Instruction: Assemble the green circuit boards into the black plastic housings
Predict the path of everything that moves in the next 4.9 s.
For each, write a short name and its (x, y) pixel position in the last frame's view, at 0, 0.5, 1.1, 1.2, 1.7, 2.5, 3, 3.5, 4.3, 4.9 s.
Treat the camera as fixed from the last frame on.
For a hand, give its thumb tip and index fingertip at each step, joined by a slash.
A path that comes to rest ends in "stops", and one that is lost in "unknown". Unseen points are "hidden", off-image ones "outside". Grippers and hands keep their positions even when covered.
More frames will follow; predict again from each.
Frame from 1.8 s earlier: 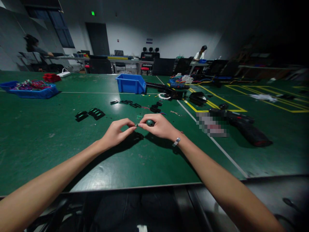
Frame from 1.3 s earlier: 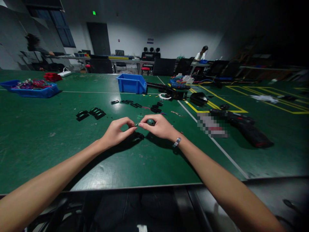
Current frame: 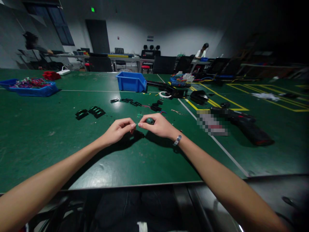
green-handled screwdriver: (150, 121) (150, 121) (150, 122) (150, 122) (150, 122) (149, 127) stops
small green circuit board: (136, 125) (135, 126) (136, 126) (136, 126) (136, 126) (134, 127) (139, 131) stops
left hand: (136, 125)/(134, 132) (135, 124)/(134, 132) (136, 126)/(134, 133) (136, 126)/(134, 134) (134, 123)/(134, 134) (135, 127)/(134, 129) (138, 133)/(137, 133) (139, 134)/(137, 133) (139, 134)/(137, 134) (136, 136)/(139, 132)
right hand: (140, 125)/(140, 127) (140, 125)/(140, 127) (140, 126)/(140, 129) (140, 126)/(140, 129) (140, 126)/(140, 129) (141, 136)/(141, 131) (142, 136)/(138, 132) stops

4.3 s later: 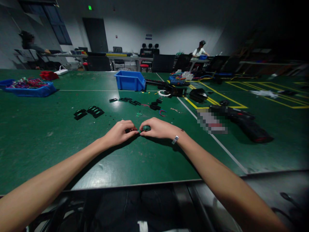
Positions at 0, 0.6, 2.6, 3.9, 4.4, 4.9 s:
green-handled screwdriver: (146, 128) (146, 128) (145, 119) (142, 122) (144, 120) (144, 120)
left hand: (139, 133)/(136, 134) (135, 135)/(138, 131) (140, 137)/(141, 133) stops
right hand: (142, 134)/(139, 133) (142, 135)/(139, 132) (141, 108)/(143, 122) (137, 111)/(140, 126) (141, 108)/(142, 123) (140, 109)/(141, 125)

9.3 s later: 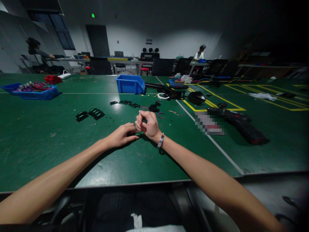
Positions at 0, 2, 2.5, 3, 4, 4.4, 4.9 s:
green-handled screwdriver: (144, 121) (146, 119) (145, 120) (146, 120) (151, 115) (147, 118) (144, 120)
small green circuit board: (138, 134) hidden (138, 134) (138, 134) (138, 134) (136, 129) (135, 127)
black plastic housing: (139, 135) hidden (139, 136) (139, 136) (139, 136) (137, 130) (135, 128)
right hand: (141, 110)/(142, 124) (143, 109)/(143, 122) (142, 110)/(142, 124) (143, 110)/(142, 123) (150, 103)/(144, 116) unknown

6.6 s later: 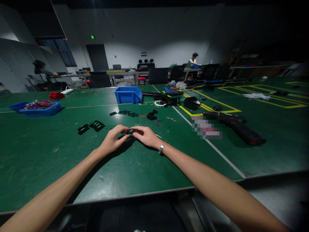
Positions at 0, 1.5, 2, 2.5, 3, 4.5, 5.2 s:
left hand: (130, 136)/(131, 131) (133, 141)/(129, 138) (132, 141)/(129, 138) (132, 140)/(128, 137) (131, 139)/(128, 136) (128, 136)/(130, 133) (129, 137)/(130, 134)
right hand: (134, 134)/(129, 130) (134, 136)/(127, 138) (134, 136)/(127, 137) (134, 134)/(129, 134) (134, 133)/(129, 130) (134, 132)/(132, 132) (134, 131)/(133, 133)

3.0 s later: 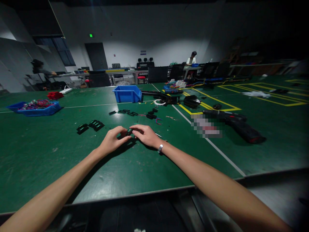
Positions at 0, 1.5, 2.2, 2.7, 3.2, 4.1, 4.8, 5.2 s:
right hand: (133, 132)/(129, 129) (133, 131)/(132, 132) (133, 130)/(133, 133) stops

